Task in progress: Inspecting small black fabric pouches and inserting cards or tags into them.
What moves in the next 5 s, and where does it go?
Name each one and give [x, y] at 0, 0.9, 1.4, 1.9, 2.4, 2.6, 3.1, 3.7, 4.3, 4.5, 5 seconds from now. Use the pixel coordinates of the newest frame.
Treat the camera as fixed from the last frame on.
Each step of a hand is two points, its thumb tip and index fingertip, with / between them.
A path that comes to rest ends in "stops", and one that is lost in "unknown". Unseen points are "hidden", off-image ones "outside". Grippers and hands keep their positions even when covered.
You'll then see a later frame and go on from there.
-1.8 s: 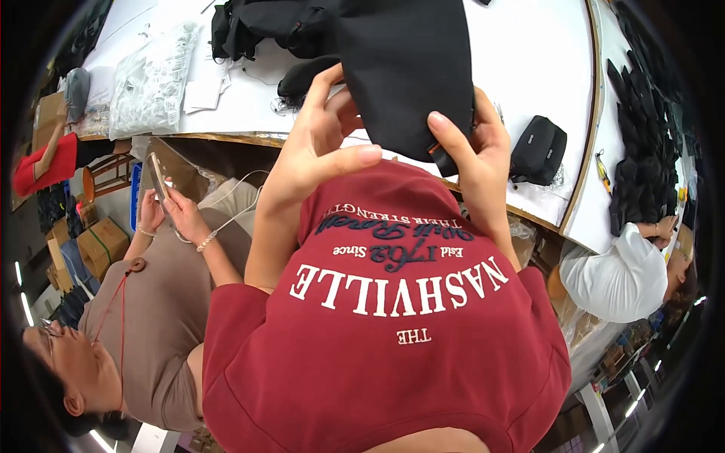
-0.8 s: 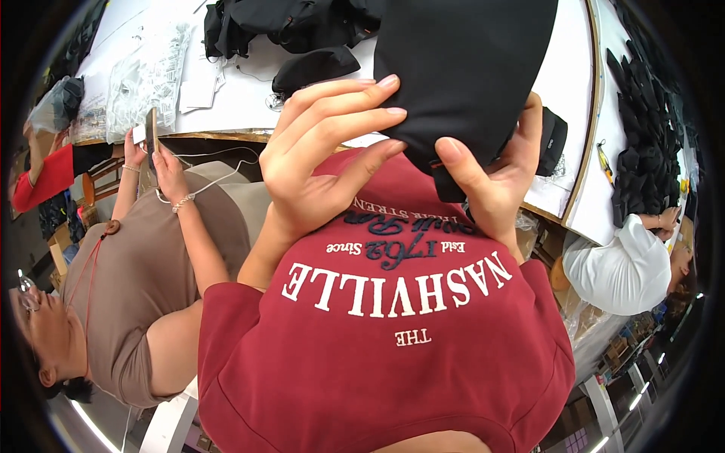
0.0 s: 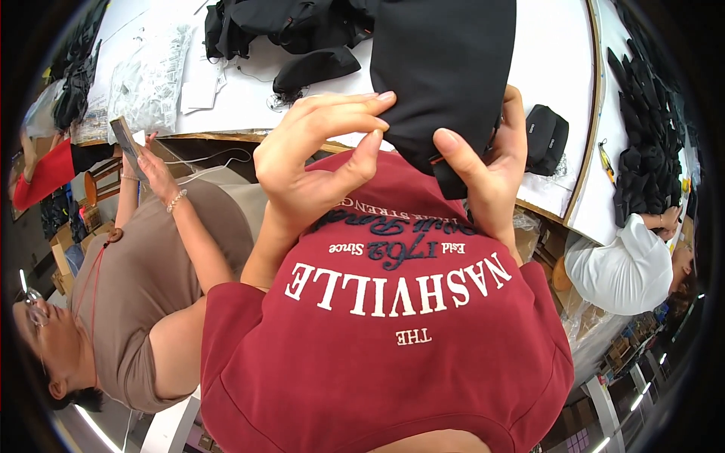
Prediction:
black fabric pouch: [442, 79] [421, 66] [312, 4] [167, 4] stops
thin black tag string: hidden hidden hidden hidden hidden [295, 96] [297, 70] [380, 87] [412, 88] [416, 85] [415, 82]
left hand: [371, 130]/[373, 119] [373, 134]/[345, 77] [276, 30]/[277, 20] [202, 23]/[196, 31] [300, 85]/[288, 88] [295, 100]/[285, 100] [296, 58]/[298, 62] [356, 80]/[353, 85] [385, 73]/[384, 80] [240, 48]/[234, 50] [235, 86]/[199, 78]
right hand: [436, 134]/[472, 83] [433, 113]/[446, 57] [425, 88]/[425, 62] [429, 87]/[425, 76] [416, 98]/[415, 92] [417, 114]/[416, 106] [402, 106]/[395, 101] [400, 96]/[395, 98] [412, 89]/[413, 94] [425, 87]/[424, 91] [423, 76]/[421, 80]

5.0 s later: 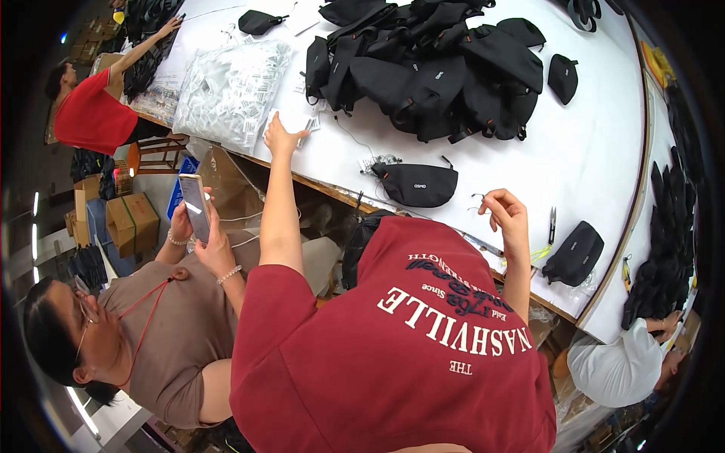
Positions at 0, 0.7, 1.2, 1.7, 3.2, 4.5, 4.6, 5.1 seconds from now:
black fabric pouch: [419, 185] [419, 185] [419, 185] [419, 185] [455, 218] [485, 248] [485, 249] [488, 241]
dark card hang tag: [289, 134] [450, 207] [467, 224] [453, 247] hidden hidden hidden hidden
thin black tag string: [478, 202] [482, 200] [492, 209] [474, 221] [464, 210] [500, 225] stops
left hand: [307, 135]/[274, 114] [457, 206]/[456, 188] [470, 225]/[472, 208] [468, 219]/[470, 220] [456, 209]/[452, 201] [490, 243]/[488, 239] [489, 242]/[488, 239] [489, 235]/[488, 233]
right hand: [487, 199]/[484, 200] [479, 205]/[485, 204] [490, 214]/[495, 212] [477, 225]/[481, 224] [472, 217]/[472, 213] [506, 231]/[502, 225] [506, 232]/[499, 227] [508, 227]/[499, 231]

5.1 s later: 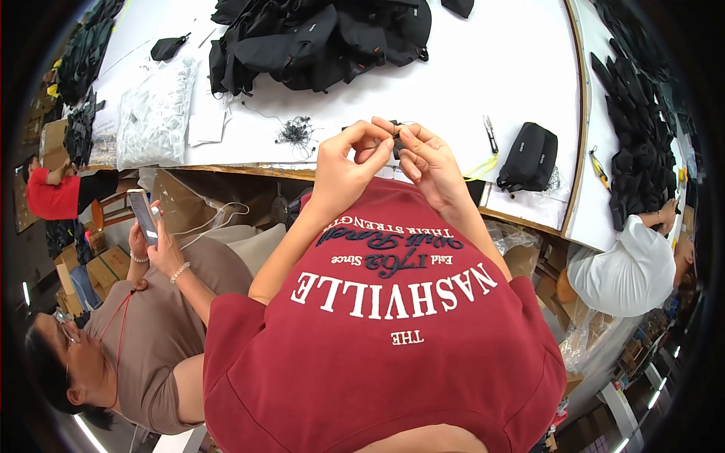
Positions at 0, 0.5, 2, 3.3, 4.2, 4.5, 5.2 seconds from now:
black fabric pouch: [379, 145] [383, 147] [362, 182] [401, 177] [399, 163] [410, 172] [438, 185]
dark card hang tag: hidden hidden [451, 118] [462, 88] [419, 125] [443, 104] [476, 134]
thin black tag string: [397, 131] [407, 134] hidden [453, 120] hidden hidden [464, 128]
thread snips with yellow cord: [491, 134] [491, 134] [491, 134] [491, 134] [494, 133] [505, 149] [514, 176]
left hand: [389, 145]/[388, 143] [400, 146]/[399, 142] [345, 193]/[334, 176] [378, 188]/[371, 184] [376, 168]/[372, 159] [389, 174]/[393, 153] [418, 188]/[425, 168]
right hand: [406, 129]/[401, 138] [418, 127]/[416, 140] [438, 135]/[423, 121] [471, 88]/[462, 109] [486, 139]/[494, 142] [487, 162]/[485, 140] [502, 191]/[504, 166]

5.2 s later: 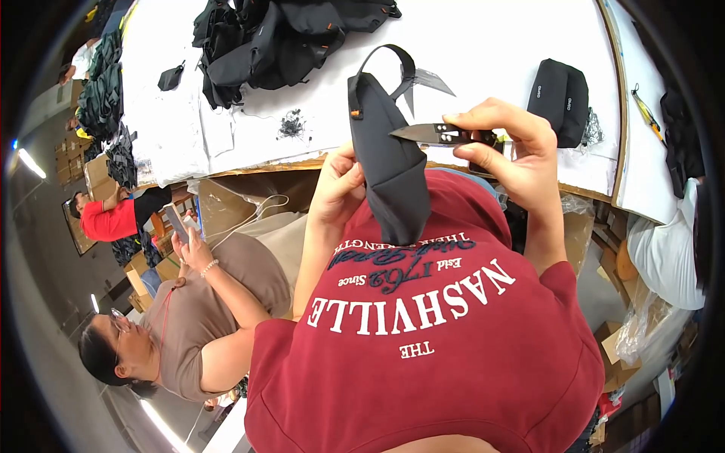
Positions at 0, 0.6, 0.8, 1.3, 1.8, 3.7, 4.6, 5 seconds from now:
black fabric pouch: [387, 159] [388, 167] [387, 171] [388, 174] [393, 173] [396, 176] [361, 134] [366, 181]
dark card hang tag: [426, 84] [424, 96] [420, 102] [425, 116] [426, 109] [436, 112] [350, 70] [357, 106]
thread snips with yellow cord: [442, 135] [448, 142] [446, 145] [450, 149] [459, 146] hidden [484, 98] hidden
left hand: [355, 170]/[374, 141] [354, 176]/[374, 153] [353, 181]/[372, 158] [353, 185]/[371, 162] [356, 184]/[377, 161] [359, 187]/[379, 162] [346, 154]/[340, 146] [357, 199]/[355, 181]
right hand: [462, 154]/[452, 120] [470, 166]/[465, 129] [467, 165]/[462, 133] [473, 163]/[465, 136] [479, 166]/[473, 131] unknown

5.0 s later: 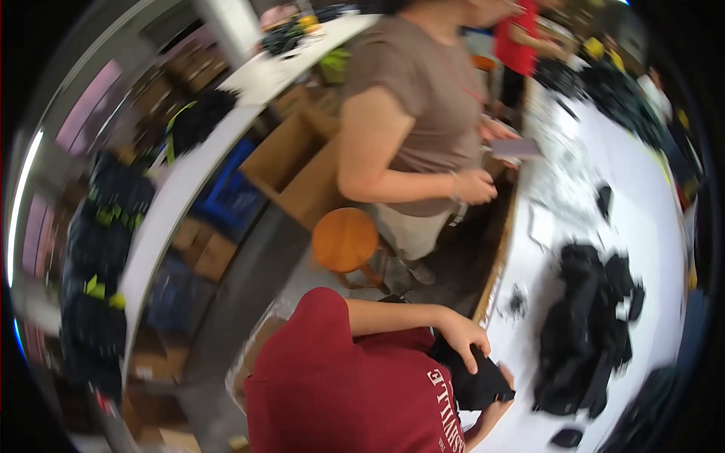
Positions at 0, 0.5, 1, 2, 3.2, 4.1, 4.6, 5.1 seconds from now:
black fabric pouch: [476, 379] [455, 326] [456, 339] [487, 371] [480, 372] [488, 391] [483, 391] [472, 392]
dark card hang tag: [510, 378] [485, 356] [492, 396] outside [507, 451] hidden hidden hidden
thin black tag string: hidden hidden [492, 365] [501, 423] [498, 418] hidden hidden hidden
left hand: [472, 374]/[475, 363] [450, 329]/[451, 309] [461, 332]/[455, 322] [485, 365]/[490, 354] [470, 364]/[473, 355] [478, 379]/[486, 384] [471, 381]/[483, 385] [461, 375]/[476, 385]
right hand: [493, 381]/[506, 367] [487, 333]/[486, 328] [491, 390]/[496, 377] outside/[504, 452] outside/[511, 451] [478, 412]/[487, 408] [479, 410]/[482, 408] [468, 408]/[470, 405]

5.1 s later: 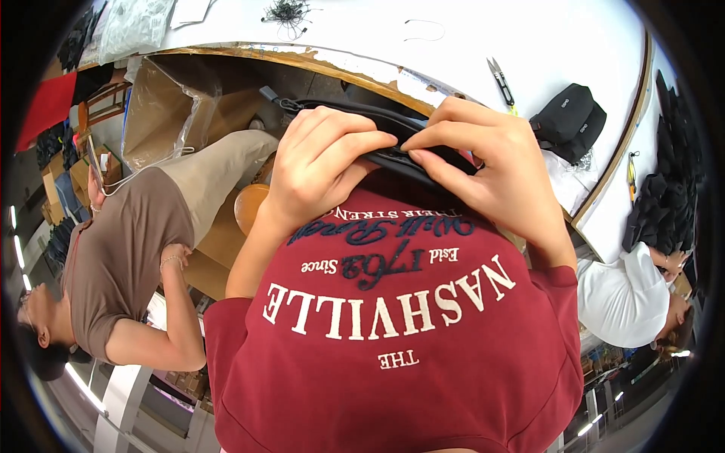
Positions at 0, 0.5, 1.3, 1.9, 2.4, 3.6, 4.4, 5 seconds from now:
black fabric pouch: [397, 142] [390, 173] [356, 122] [390, 116] [388, 105] [415, 84] [403, 71] [399, 54]
dark card hang tag: hidden hidden [526, 117] [467, 15] [510, 30] hidden hidden hidden
small white sachet: hidden hidden hidden hidden hidden hidden [273, 22] [395, 38]
left hand: [366, 154]/[380, 137] [365, 183]/[373, 171] [335, 130]/[337, 110] [376, 132]/[370, 119] [380, 117]/[379, 95] [398, 77]/[404, 68] [273, 14]/[265, 12] [375, 34]/[366, 2]
right hand: [427, 156]/[423, 148] [415, 190]/[407, 170] [519, 138]/[526, 106] [467, 13]/[454, 18] [519, 18]/[501, 29] [430, 100]/[449, 96] [433, 96]/[447, 91] [436, 95]/[445, 86]

